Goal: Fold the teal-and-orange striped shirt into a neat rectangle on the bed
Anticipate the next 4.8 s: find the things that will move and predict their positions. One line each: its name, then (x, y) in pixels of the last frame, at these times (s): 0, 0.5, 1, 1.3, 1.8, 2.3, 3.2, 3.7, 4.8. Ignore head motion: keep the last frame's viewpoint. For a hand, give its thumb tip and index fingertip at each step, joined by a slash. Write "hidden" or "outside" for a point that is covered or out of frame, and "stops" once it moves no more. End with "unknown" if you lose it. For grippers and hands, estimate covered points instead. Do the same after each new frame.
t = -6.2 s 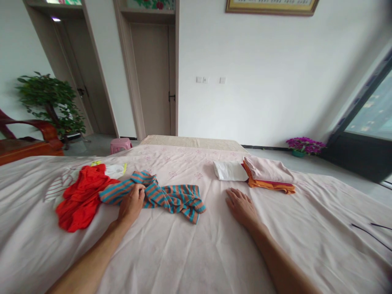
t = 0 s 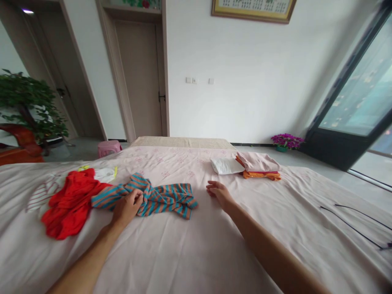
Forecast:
teal-and-orange striped shirt: (150, 198) (150, 198) (163, 201) (167, 201) (169, 203) (175, 203) (220, 166) (190, 185) (179, 192)
left hand: (142, 196)/(142, 196) (112, 190)/(118, 187) (115, 184)/(122, 186) (128, 193)/(128, 192) (145, 187)/(148, 183) (170, 208)/(165, 190) (174, 162)/(174, 161) unknown
right hand: (209, 190)/(209, 183) (193, 199)/(192, 198) (220, 185)/(223, 192) (210, 188)/(213, 194) (188, 201)/(187, 196) (182, 180)/(182, 182) (300, 115)/(301, 113) (222, 141)/(221, 140) (229, 208)/(219, 204)

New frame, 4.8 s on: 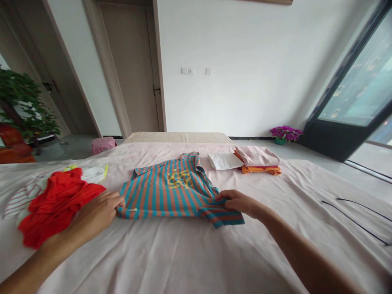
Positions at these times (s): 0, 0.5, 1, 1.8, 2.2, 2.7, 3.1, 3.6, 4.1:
teal-and-orange striped shirt: (173, 191) (169, 202) stops
left hand: (109, 212)/(120, 212) (139, 178)/(144, 176) (136, 163)/(134, 159) (138, 172)/(137, 167) (146, 165)/(145, 165) (160, 172)/(161, 165) (139, 174)/(134, 169) (159, 185)/(158, 176) (160, 183)/(149, 172)
right hand: (226, 208)/(216, 203) (197, 178)/(193, 173) (198, 180)/(198, 172) stops

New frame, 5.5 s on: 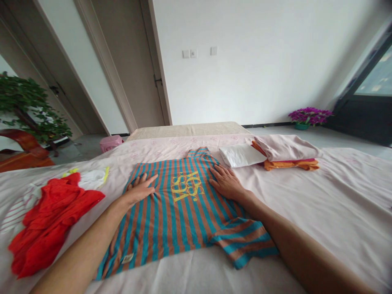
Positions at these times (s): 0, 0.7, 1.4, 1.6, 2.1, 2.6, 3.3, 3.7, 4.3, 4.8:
right hand: (210, 180)/(211, 169) (164, 188)/(166, 190) (155, 193)/(156, 189) (156, 190)/(157, 186) (179, 174)/(177, 167) (192, 171)/(190, 165) (191, 179)/(189, 167) stops

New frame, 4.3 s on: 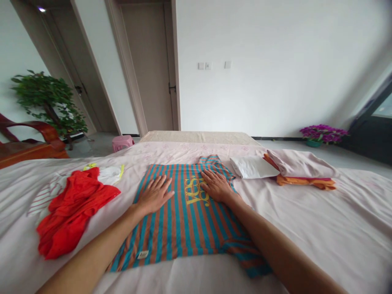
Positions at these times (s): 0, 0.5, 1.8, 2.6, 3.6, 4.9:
teal-and-orange striped shirt: (183, 208) (183, 208) (191, 222) (186, 197) (186, 205) (181, 205)
left hand: (172, 192)/(171, 179) (164, 209)/(167, 192) (112, 267)/(119, 260) (135, 203)/(132, 195) (129, 220)/(134, 208) (206, 193)/(207, 187)
right hand: (202, 184)/(201, 173) (203, 184)/(202, 174) (295, 285)/(275, 281) (232, 181)/(230, 186) (246, 205)/(239, 195) (247, 209)/(241, 193)

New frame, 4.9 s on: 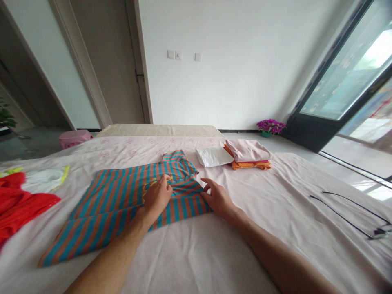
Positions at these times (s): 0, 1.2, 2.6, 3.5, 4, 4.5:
left hand: (167, 185)/(169, 179) (175, 211)/(174, 189) (98, 230)/(117, 211) (107, 229)/(113, 207) stops
right hand: (204, 194)/(201, 180) (194, 204)/(192, 187) unknown

